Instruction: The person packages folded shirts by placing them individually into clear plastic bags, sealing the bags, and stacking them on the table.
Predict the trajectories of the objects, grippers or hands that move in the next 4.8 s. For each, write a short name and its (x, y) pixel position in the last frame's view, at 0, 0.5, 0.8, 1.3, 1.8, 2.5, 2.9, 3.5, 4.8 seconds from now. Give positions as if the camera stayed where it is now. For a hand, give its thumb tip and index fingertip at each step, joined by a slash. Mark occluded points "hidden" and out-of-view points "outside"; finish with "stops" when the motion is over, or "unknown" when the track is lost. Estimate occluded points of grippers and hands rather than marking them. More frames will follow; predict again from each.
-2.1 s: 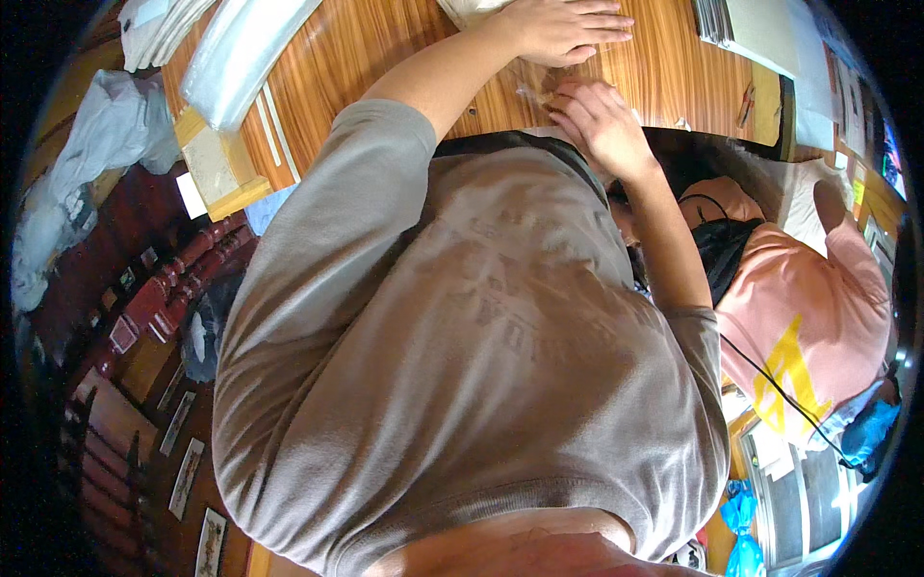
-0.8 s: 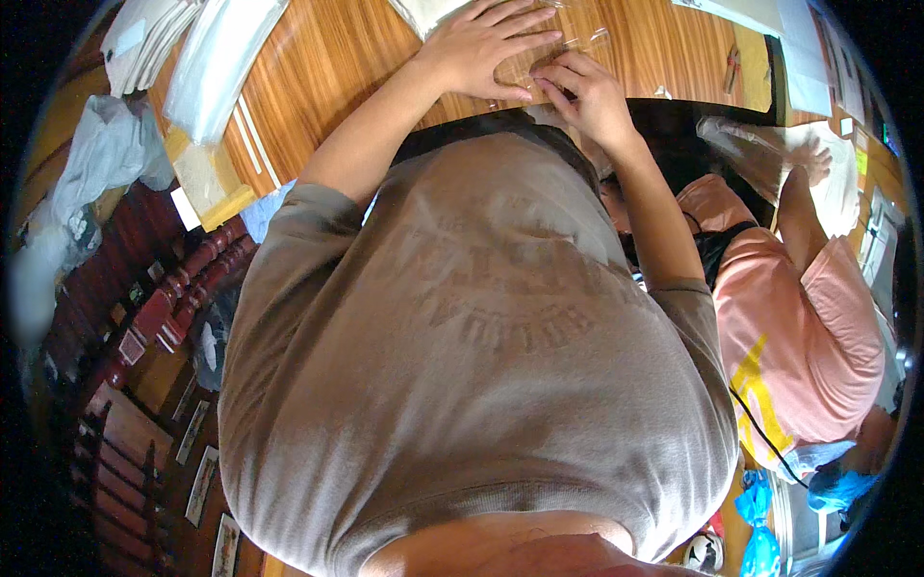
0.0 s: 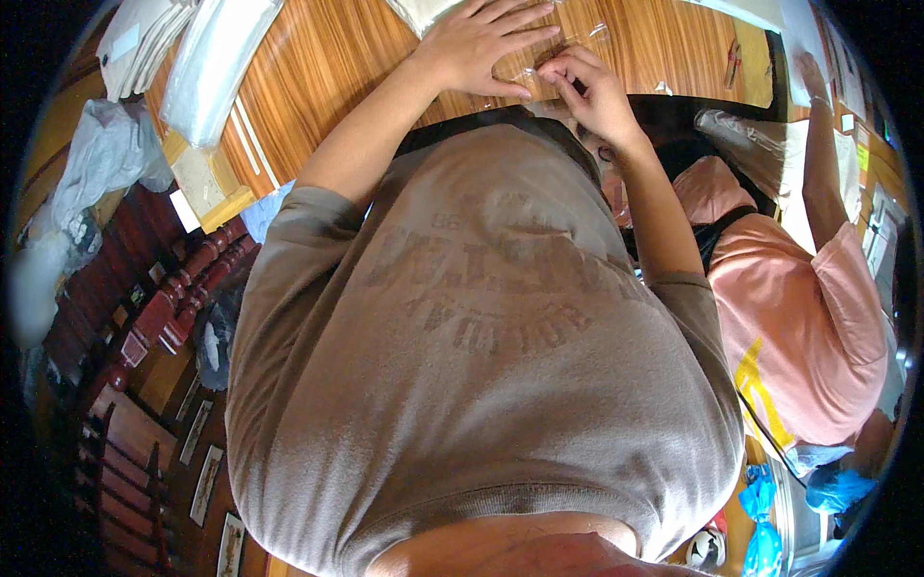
clear plastic bag: (531, 55) (496, 33) (479, 43) (457, 45) (449, 39) (446, 41) (443, 42) (446, 43) (438, 47)
left hand: (531, 94)/(555, 23) (497, 108)/(535, 46) (445, 138)/(438, 80) (560, 80)/(579, 39) (565, 82)/(575, 33) (562, 84)/(574, 34) (560, 84)/(574, 32) (557, 83)/(576, 36) (389, 138)/(400, 105)
right hand: (549, 77)/(549, 73) (597, 143)/(605, 148) (574, 94)/(563, 44) (588, 102)/(587, 87) (585, 86)/(577, 71) (586, 85)/(587, 74) (586, 90)/(586, 78) (585, 79)/(596, 77) (508, 123)/(478, 106)

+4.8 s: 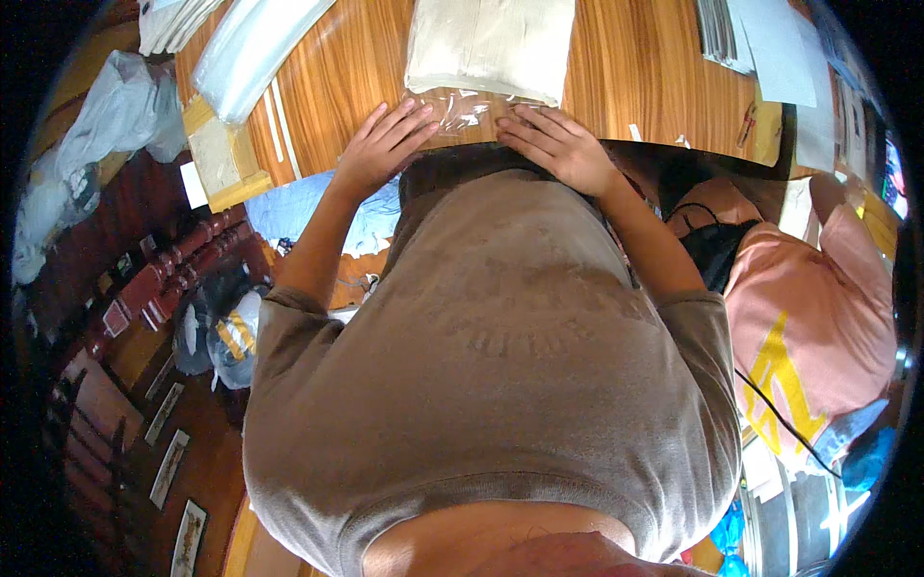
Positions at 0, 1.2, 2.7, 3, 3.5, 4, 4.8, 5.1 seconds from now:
folded beige shirt with dark tag: (489, 40) (489, 40) (513, 32) (486, 45) outside outside (548, 16) (553, 18)
clear plastic bag: (484, 69) (530, 61) (514, 58) (484, 75) outside (537, 6) (550, 20) (547, 21)
left hand: (419, 149)/(437, 119) (452, 86)/(448, 80) (457, 142)/(484, 107) (453, 132)/(464, 116) outside (572, 86)/(571, 31) (468, 8)/(453, 7) (458, 16)/(450, 18)
right hand: (537, 154)/(512, 133) (560, 139)/(560, 127) (642, 145)/(635, 101) (573, 134)/(566, 73) (538, 79)/(534, 89) (607, 54)/(596, 55) (634, 32)/(636, 27) (629, 34)/(636, 28)

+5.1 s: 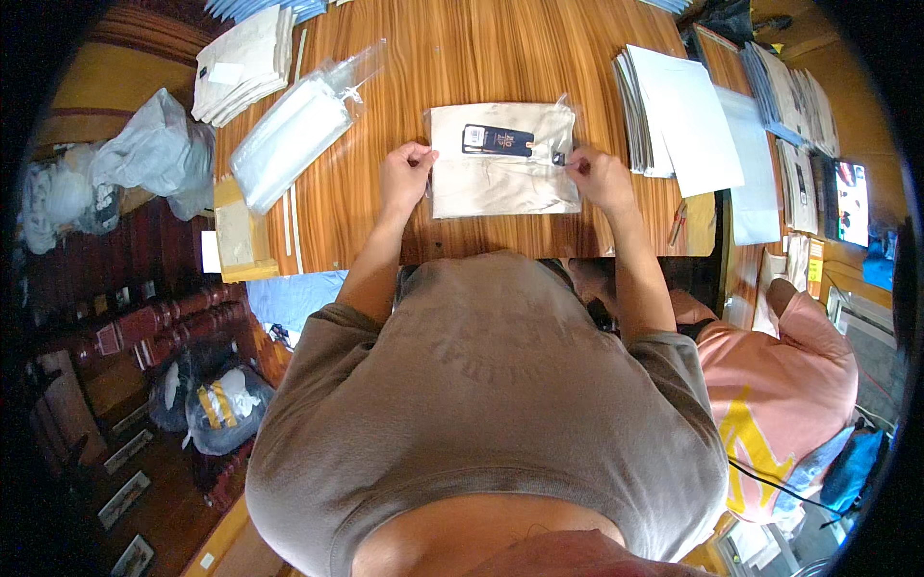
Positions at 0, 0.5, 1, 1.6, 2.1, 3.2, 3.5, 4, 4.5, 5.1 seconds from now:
folded beige shirt with dark tag: (504, 159) (504, 177) (500, 184) (450, 158) stops
clear plastic bag: (504, 159) (463, 189) (367, 382) hidden hidden hidden hidden hidden hidden hidden
bunch of bagged beige shirts: hidden hidden hidden hidden outside outside outside (500, 43) (491, 48) (491, 48)
left hand: (436, 154)/(430, 156) (376, 210)/(376, 209) (410, 341)/(406, 333) (402, 161)/(384, 141) (397, 148)/(390, 121) outside outside outside outside outside
right hand: (570, 163)/(578, 156) (545, 163)/(560, 167) (546, 165)/(563, 178) (495, 213)/(513, 211) (532, 116)/(544, 122) outside outside (538, 89)/(544, 53) outside outside

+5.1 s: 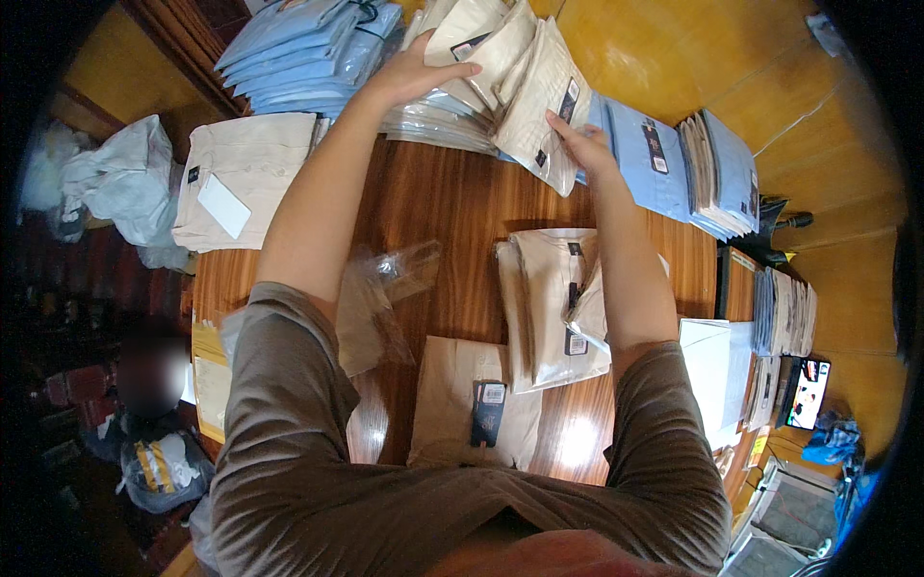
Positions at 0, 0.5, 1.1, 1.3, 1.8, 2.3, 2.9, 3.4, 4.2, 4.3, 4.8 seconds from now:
bunch of bagged beige shirts: (560, 307) (560, 307) (560, 307) (560, 307) (560, 307) (560, 307) (560, 307) (579, 303) (565, 310) (566, 309) (512, 138)
bunch of bagged beige shirts: (513, 79) (506, 67) (474, 53) (475, 42) (468, 32) (438, 29) (427, 31) (443, 60) stops
left hand: (473, 70)/(440, 36) (458, 72)/(428, 30) (397, 20)/(433, 34) (404, 22)/(405, 24) (386, 36)/(379, 42) (382, 57)/(432, 57) (364, 77)/(421, 65) (518, 251)/(513, 244) (544, 287)/(510, 266) (542, 288)/(512, 270) (465, 71)/(437, 63)
right hand: (548, 118)/(580, 132) (546, 92)/(545, 108) (521, 19)/(521, 40) (517, 16)/(522, 39) (517, 25)/(496, 36) (500, 11)/(504, 20) outside/(503, 16) (642, 242)/(664, 242) (594, 314)/(609, 301) (590, 317)/(601, 311) (574, 150)/(577, 141)

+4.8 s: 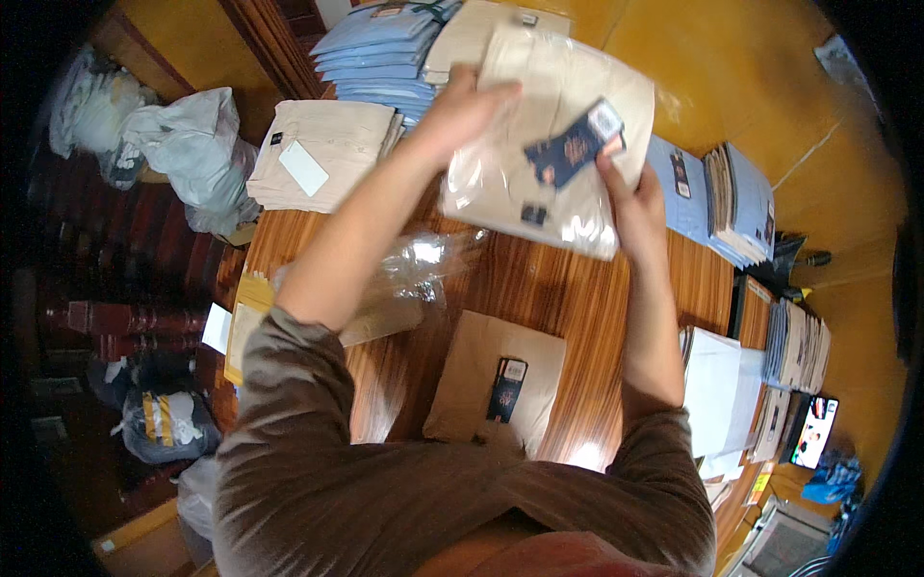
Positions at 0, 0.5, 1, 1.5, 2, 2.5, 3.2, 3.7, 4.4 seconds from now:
clear plastic bag: hidden hidden hidden hidden hidden hidden hidden (407, 259) (355, 289)
bundle of clear plastic bags: (375, 300) (375, 300) (375, 300) (375, 300) (375, 300) (375, 300) (375, 300) (366, 284) (355, 311)
bunch of bagged beige shirts: (552, 140) (483, 31) (492, 31) (483, 28) hidden hidden hidden hidden hidden
left hand: (519, 86)/(496, 79) outside (480, 65)/(488, 74) (472, 80)/(478, 88) (430, 409)/(419, 407) (439, 423)/(435, 425) (433, 414)/(423, 409) (373, 308)/(362, 258) (377, 359)/(310, 303)
right hand: (600, 157)/(605, 153) (538, 20)/(547, 37) (544, 13)/(558, 31) (582, 12)/(602, 20) (596, 477)/(598, 474) (539, 430)/(549, 424) (552, 410)/(557, 411) (454, 227)/(454, 226) (360, 284)/(363, 262)

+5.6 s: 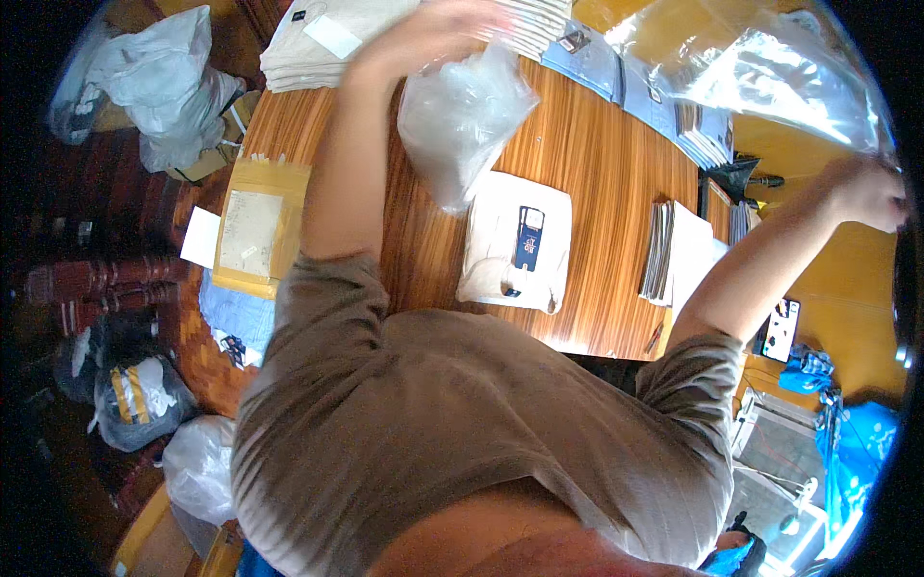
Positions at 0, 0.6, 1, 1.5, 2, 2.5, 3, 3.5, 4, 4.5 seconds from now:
clear plastic bag: (758, 72) (675, 229) (640, 222) (542, 142) (526, 137) (531, 153) (535, 162) (532, 162) (492, 192) (485, 194)
bundle of clear plastic bags: (459, 123) (462, 121) (375, 150) stops
left hand: (483, 34)/(482, 26) (436, 154)/(406, 120) (483, 178)/(473, 142) (520, 148)/(514, 140) (485, 160)/(476, 154) (477, 179)/(468, 173) (483, 199)/(475, 188) (486, 172)/(473, 172) (486, 188)/(475, 188) (488, 202)/(481, 197)

